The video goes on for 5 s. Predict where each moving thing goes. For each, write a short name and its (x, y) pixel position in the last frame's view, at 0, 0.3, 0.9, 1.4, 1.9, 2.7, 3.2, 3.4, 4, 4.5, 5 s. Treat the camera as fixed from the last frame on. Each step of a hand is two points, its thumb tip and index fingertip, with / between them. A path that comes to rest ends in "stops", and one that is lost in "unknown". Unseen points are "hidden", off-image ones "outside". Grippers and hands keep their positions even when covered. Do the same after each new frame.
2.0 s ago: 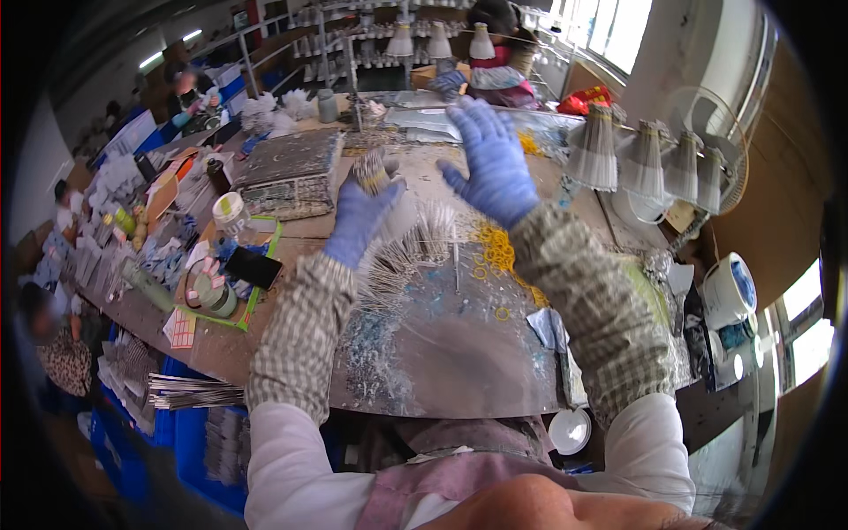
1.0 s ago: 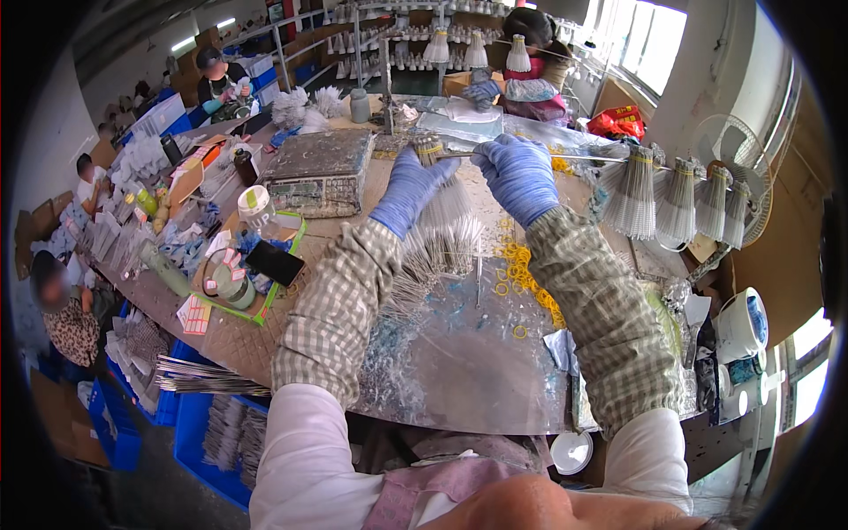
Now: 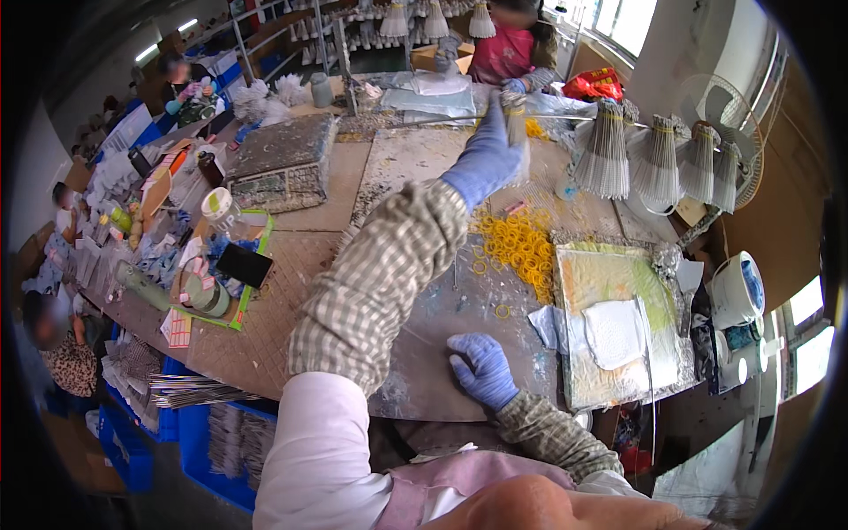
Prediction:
banded bundle of wire brushes: (514, 136) (536, 146) stops
loose bunch of wire brushes: hidden hidden hidden hidden (348, 305) (345, 301) (346, 300) (344, 301) (343, 298) (348, 301) (365, 325)
left hand: (519, 149)/(486, 93) (516, 172)/(488, 98) (363, 319)/(371, 295) (372, 315)/(378, 298) (375, 321)/(379, 306) (376, 312)/(384, 292) (380, 318)/(390, 280) (380, 316)/(392, 278) (383, 313)/(390, 271) (374, 314)/(385, 286) (389, 350)/(399, 330)
right hand: (452, 359)/(451, 342) (460, 362)/(461, 347) (408, 302)/(407, 282) (405, 308)/(402, 295) (402, 309)/(392, 297) (395, 270)/(389, 242) (395, 266)/(392, 240) (394, 264)/(391, 241) (395, 260)/(393, 239) (390, 269)/(389, 245) (387, 282)/(380, 245)

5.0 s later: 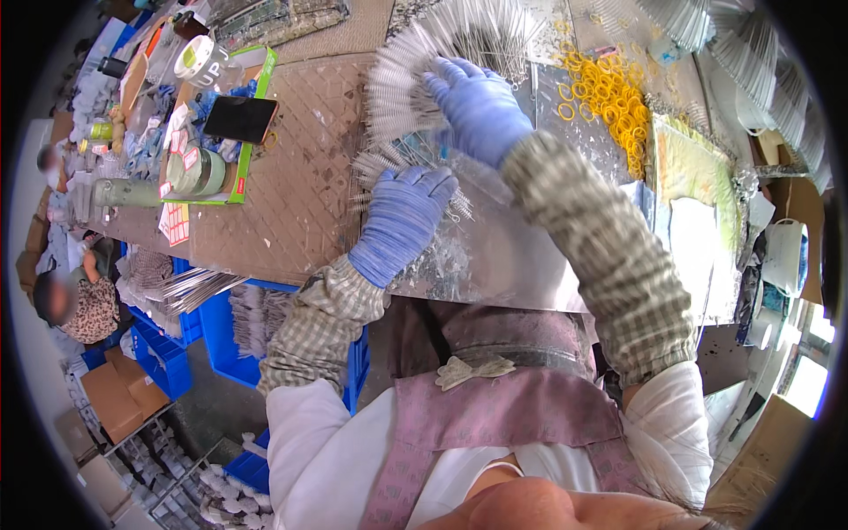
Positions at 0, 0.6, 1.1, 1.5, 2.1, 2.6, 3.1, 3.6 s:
loose bunch of wire brushes: (404, 175) (403, 177) (388, 186) (389, 175) (402, 172) (391, 168) stops
left hand: (437, 208)/(450, 181) (431, 205)/(448, 174) (421, 210)/(435, 177) (434, 207)/(443, 175) (446, 206)/(457, 175) (440, 205)/(445, 173) (437, 204)/(444, 178) (427, 205)/(432, 188)
right hand: (437, 118)/(429, 67) (548, 448)/(521, 434) (464, 483)/(418, 473) (369, 491)/(303, 471) (313, 492)/(253, 476) (346, 385)/(296, 364) (471, 191)/(469, 163) (456, 188)/(454, 151)

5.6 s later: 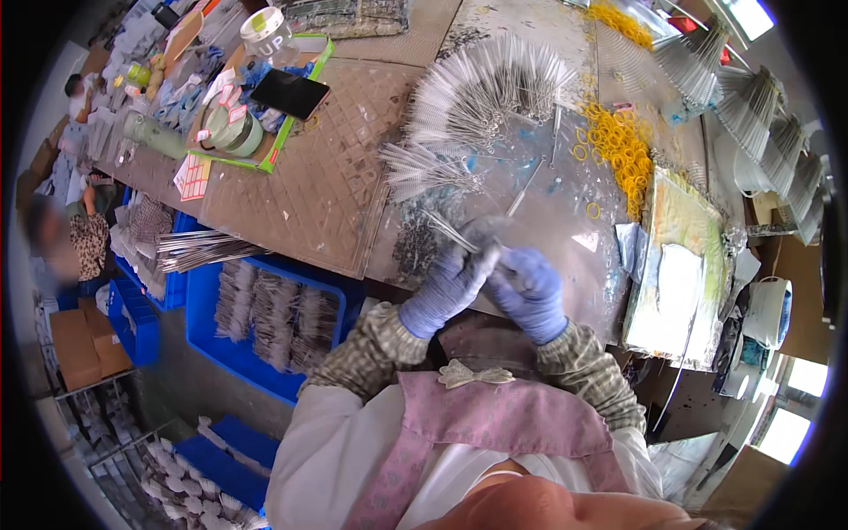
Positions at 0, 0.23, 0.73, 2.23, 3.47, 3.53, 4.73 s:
loose bunch of wire brushes: (427, 172) (429, 173) (433, 184) (443, 202) (445, 185) stops
single wire brush: (555, 132) (555, 132) (555, 132) (555, 132) (555, 160) (537, 150) hidden
single wire brush: (523, 189) (522, 195) hidden (535, 204) hidden hidden hidden
left hand: (481, 238)/(488, 225) (439, 201)/(446, 182) (424, 199)/(434, 156) (441, 203)/(453, 178) (337, 173)/(346, 157) (335, 173)/(343, 158) (432, 203)/(459, 122)
right hand: (507, 273)/(510, 252) (527, 213)/(516, 189) (484, 161)/(483, 145) (545, 241)/(546, 232) (549, 190)/(560, 171) (540, 181)/(553, 160) (506, 158)/(501, 132)

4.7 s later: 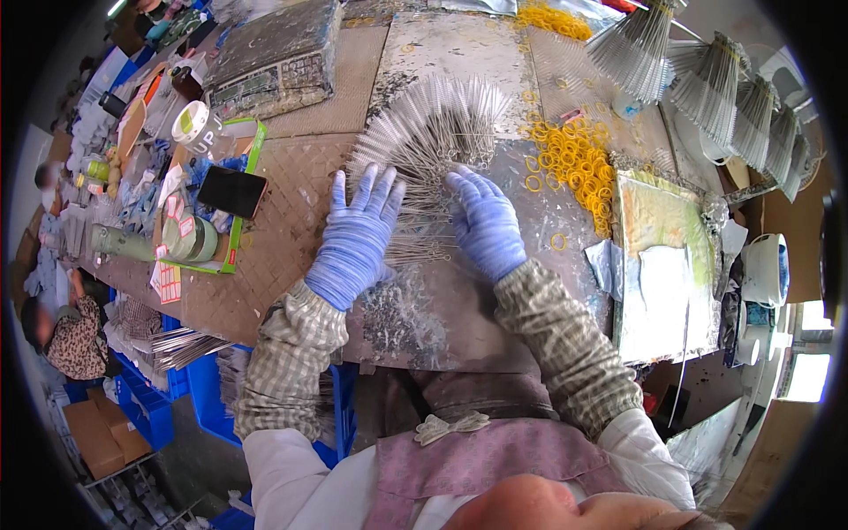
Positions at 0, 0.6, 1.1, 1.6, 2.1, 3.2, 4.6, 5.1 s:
loose bunch of wire brushes: (404, 245) (398, 221) (396, 227) (398, 228) (400, 256) (397, 330) (391, 318) (391, 295)
left hand: (391, 269)/(398, 182) (385, 257)/(389, 181) (383, 262)/(391, 196) (381, 255)/(387, 205) (376, 270)/(391, 229) (390, 322)/(393, 312) (404, 315)/(410, 289) (388, 306)/(401, 262)
right hand: (454, 209)/(442, 184) (407, 174)/(407, 142) (405, 186)/(407, 142) (391, 187)/(404, 141) (393, 190)/(403, 140) (410, 228)/(407, 215) (389, 234)/(397, 214) (421, 253)/(418, 240)

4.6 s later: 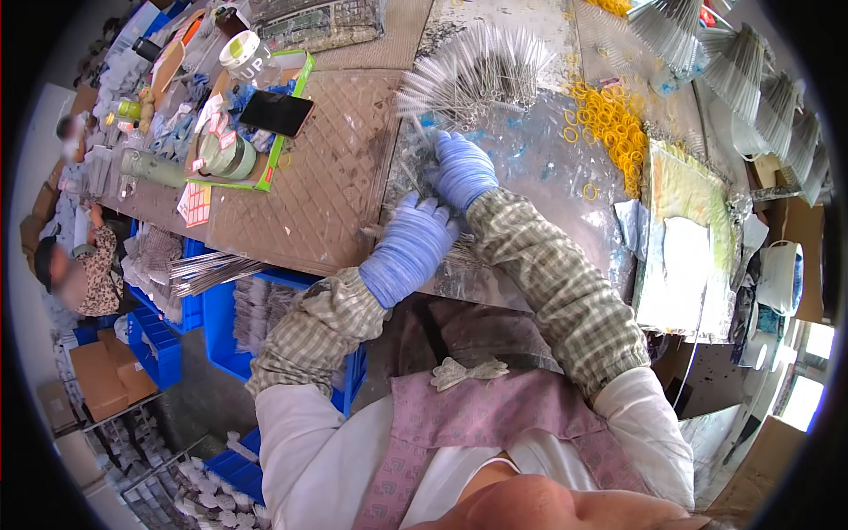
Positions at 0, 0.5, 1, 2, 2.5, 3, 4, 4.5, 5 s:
loose bunch of wire brushes: (427, 238) (433, 215) (431, 206) (447, 246) (436, 247) (474, 270) (474, 251) (560, 208) (544, 217)
left hand: (436, 245)/(446, 220) (422, 233)/(440, 191) (416, 228)/(425, 178) (434, 250)/(444, 226) (430, 249)/(438, 233) (482, 256)/(487, 244) (474, 255)/(484, 232) (552, 239)/(558, 175) (571, 253)/(568, 194)
right hand: (431, 165)/(441, 148) (460, 186)/(459, 174) (478, 193)/(468, 182) (444, 194)/(434, 183) (485, 240)/(481, 216) (508, 220)/(501, 207) (532, 231)/(525, 213) (544, 249)/(560, 191) (513, 240)/(543, 190)

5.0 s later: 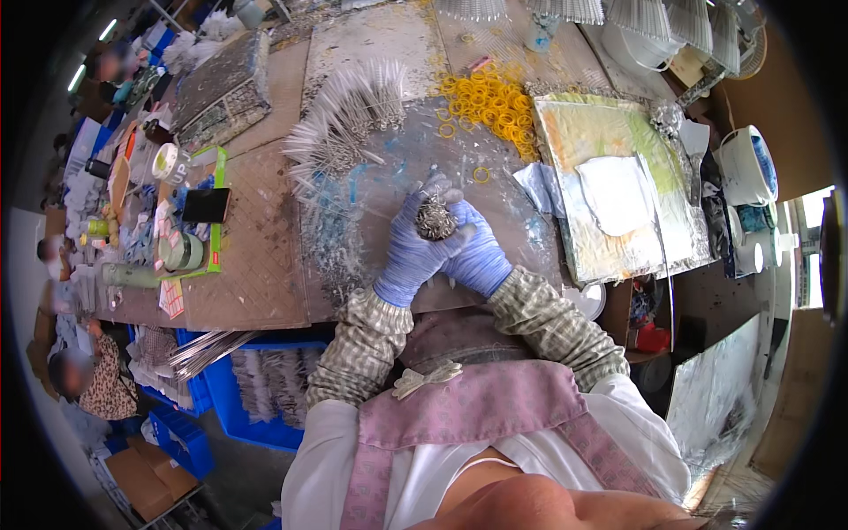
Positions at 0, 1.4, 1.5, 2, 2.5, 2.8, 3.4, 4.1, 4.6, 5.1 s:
loose bunch of wire brushes: (436, 216) (446, 211) (449, 209) (459, 221) (453, 215) (439, 214) (458, 234) (466, 251) (459, 225) (446, 222)
left hand: (470, 239)/(445, 187) (472, 223)/(439, 182) (476, 230)/(432, 172) (482, 231)/(461, 190) (460, 212)/(444, 175) (470, 209)/(464, 179) (480, 275)/(454, 195) (476, 277)/(459, 219) (459, 272)/(444, 224) (438, 270)/(436, 240)
right hand: (421, 248)/(433, 192) (427, 269)/(435, 200) (434, 258)/(440, 206) (454, 257)/(454, 204) (421, 255)/(414, 152) (414, 265)/(410, 153) (451, 273)/(462, 198) (466, 282)/(469, 221) (456, 261)/(459, 215) (456, 244)/(459, 214)

